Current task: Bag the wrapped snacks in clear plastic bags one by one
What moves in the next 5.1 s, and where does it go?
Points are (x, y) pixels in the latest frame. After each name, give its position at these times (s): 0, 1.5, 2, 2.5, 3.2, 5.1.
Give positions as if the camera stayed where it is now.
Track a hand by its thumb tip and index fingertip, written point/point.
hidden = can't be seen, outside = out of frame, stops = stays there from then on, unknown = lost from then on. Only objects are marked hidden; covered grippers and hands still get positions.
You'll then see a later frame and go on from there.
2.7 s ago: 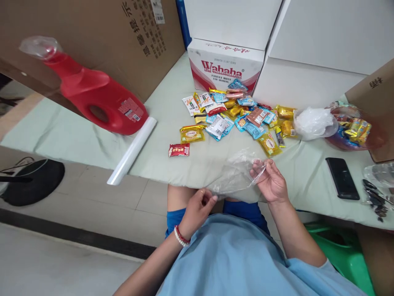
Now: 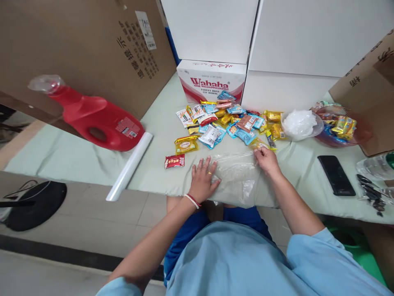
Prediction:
clear plastic bag: (236, 175) (233, 179) (227, 181) stops
yellow snack packet with black stripe: hidden hidden hidden hidden (229, 150) (232, 172)
left hand: (218, 180)/(217, 163) (219, 174)/(215, 158) (218, 174)/(214, 159) (218, 174)/(214, 159) (217, 174)/(214, 159) (215, 171)/(213, 158)

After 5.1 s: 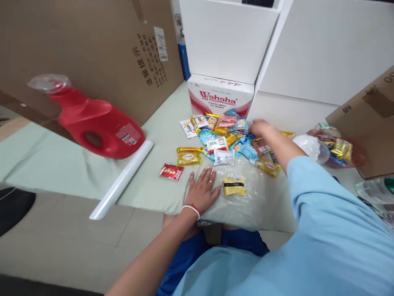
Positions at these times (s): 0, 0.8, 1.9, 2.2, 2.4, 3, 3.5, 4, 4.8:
clear plastic bag: (239, 200) (239, 200) (233, 201) (233, 194) (234, 189) (233, 185) (241, 186) (229, 185) (243, 195)
left hand: (219, 187)/(217, 172) (220, 187)/(218, 171) (207, 222)/(216, 203) (212, 205)/(213, 207) (211, 196)/(215, 196) (205, 180)/(207, 194) (225, 191)/(229, 186) (221, 182)/(215, 173) (240, 199)/(244, 192)
right hand: (248, 132)/(249, 130) (232, 197)/(228, 185) (255, 219)/(248, 210) (257, 201)/(255, 202) (253, 179)/(252, 182) (248, 175)/(252, 182) (238, 170)/(236, 164) (239, 192)/(228, 192) (254, 193)/(254, 185)

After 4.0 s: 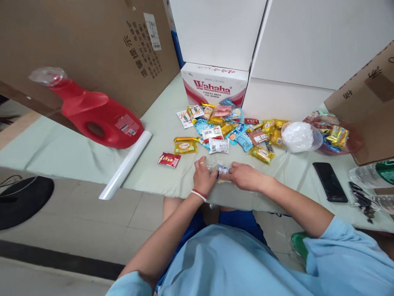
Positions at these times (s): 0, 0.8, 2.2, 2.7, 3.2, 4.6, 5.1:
clear plastic bag: (223, 172) (236, 180) (261, 183) (366, 134) (345, 136) (347, 140) (347, 140)
yellow snack packet with black stripe: (223, 175) (226, 174) (260, 181) (366, 134) (345, 136) (347, 140) (347, 140)
dark blue snack packet: (223, 170) (224, 170) (266, 187) hidden hidden hidden hidden
clear plastic bag: hidden hidden hidden hidden hidden (376, 125) (235, 185)
left hand: (215, 169)/(209, 160) (232, 184)/(236, 177) (252, 204)/(264, 198) (222, 184)/(227, 179) (221, 185)/(228, 178) (220, 185)/(225, 181) (234, 185)/(228, 188)
right hand: (232, 178)/(221, 178) (246, 178)/(247, 171) (271, 184)/(265, 180) (364, 136)/(373, 130) (349, 144)/(354, 141) (372, 136)/(382, 137) (242, 193)/(247, 192)

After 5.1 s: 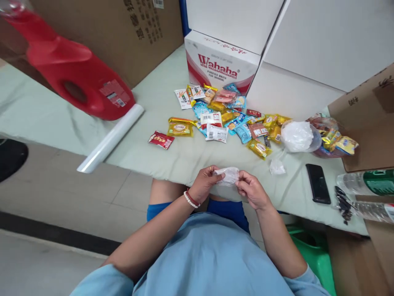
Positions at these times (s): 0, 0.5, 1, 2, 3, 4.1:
clear plastic bag: (227, 175) (222, 167) (225, 169) (215, 165) (211, 156) (219, 165)
left hand: (226, 175)/(220, 177) (216, 169)/(211, 173) (203, 167)/(199, 169) (202, 161)/(202, 166) (193, 168)/(188, 162) (206, 142)/(215, 170)
right hand: (233, 183)/(238, 184) (233, 177)/(236, 171) (236, 165)/(241, 170) (243, 166)/(245, 165) (223, 161)/(227, 160) (228, 158)/(227, 160)

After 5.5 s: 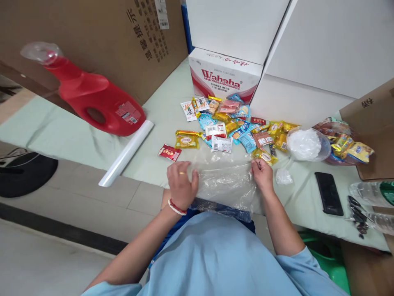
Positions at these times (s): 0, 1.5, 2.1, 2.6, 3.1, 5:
clear plastic bag: (360, 152) (360, 152) (360, 152) (355, 135) (350, 119) (326, 121)
yellow snack packet with black stripe: (360, 152) (360, 152) (360, 152) (355, 135) (350, 119) (326, 121)
pink snack packet: (229, 106) (229, 106) (229, 106) (229, 106) (229, 106) (256, 116)
red translucent bowl of snacks: (342, 146) (342, 146) (342, 146) (334, 134) (335, 123) (315, 126)
left hand: (197, 171)/(194, 164) (212, 171)/(212, 158) (210, 170)/(212, 158) (210, 170)/(212, 157) (211, 170)/(213, 157) (214, 172)/(213, 157)
right hand: (252, 160)/(252, 165) (213, 114)/(213, 108) (357, 138)/(351, 137) (343, 140)/(340, 140) (377, 109)/(376, 101) (253, 111)/(257, 113)

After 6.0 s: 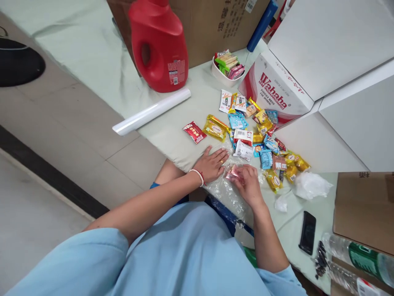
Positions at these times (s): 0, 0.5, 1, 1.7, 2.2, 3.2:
clear plastic bag: (229, 187) (229, 187) (229, 187) (228, 183) (233, 175) (228, 173)
pink snack packet: (233, 173) (237, 174) (241, 180) stops
left hand: (225, 167)/(231, 157) (225, 167)/(230, 157) (225, 167)/(231, 156) (203, 183)/(216, 178) (214, 157)/(210, 162) (232, 181)/(233, 181)
right hand: (233, 178)/(233, 172) (236, 179)/(238, 166) (240, 185)/(241, 173) (236, 224)/(238, 207) (262, 190)/(259, 198) (244, 182)/(235, 175)

